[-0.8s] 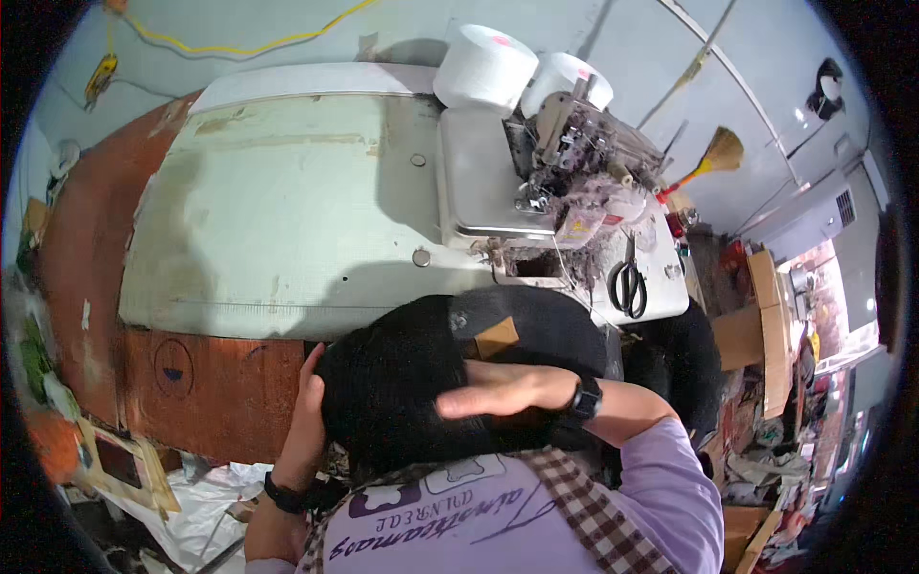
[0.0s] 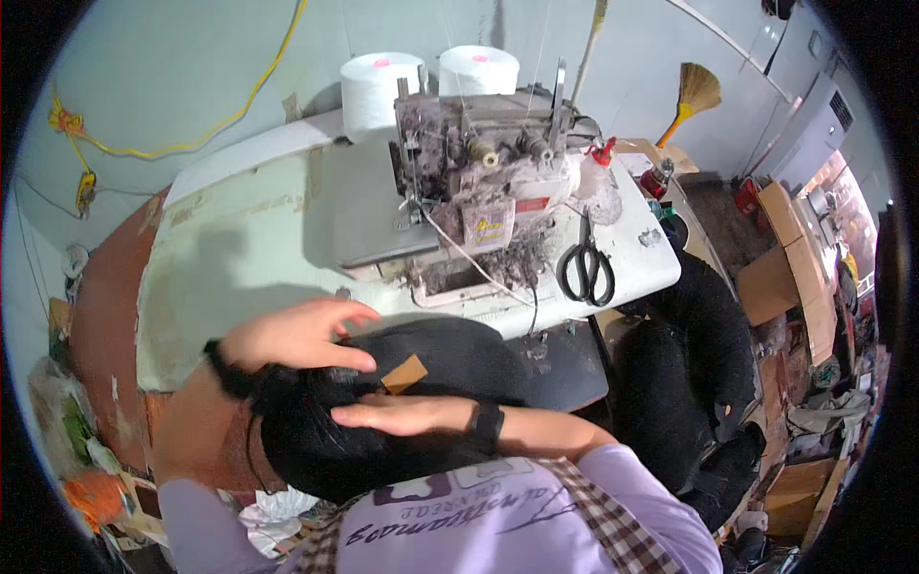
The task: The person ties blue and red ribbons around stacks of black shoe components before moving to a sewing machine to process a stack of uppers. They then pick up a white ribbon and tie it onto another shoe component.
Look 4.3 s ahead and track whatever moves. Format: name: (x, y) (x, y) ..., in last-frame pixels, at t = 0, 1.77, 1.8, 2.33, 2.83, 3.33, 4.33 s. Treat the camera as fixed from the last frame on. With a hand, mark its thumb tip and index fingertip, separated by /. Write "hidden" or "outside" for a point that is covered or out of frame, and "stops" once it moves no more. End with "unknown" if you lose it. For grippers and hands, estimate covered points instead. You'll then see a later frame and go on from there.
left hand: (354, 373)/(362, 328) (218, 319)/(215, 318) (205, 350)/(203, 348) (366, 524)/(351, 525) (274, 516)/(280, 517) (244, 510)/(243, 513) unknown
right hand: (332, 416)/(336, 431) (524, 349)/(528, 325) (555, 352)/(556, 337) (560, 329)/(555, 323) (562, 331)/(557, 326) (594, 373)/(588, 369) (267, 497)/(235, 440)

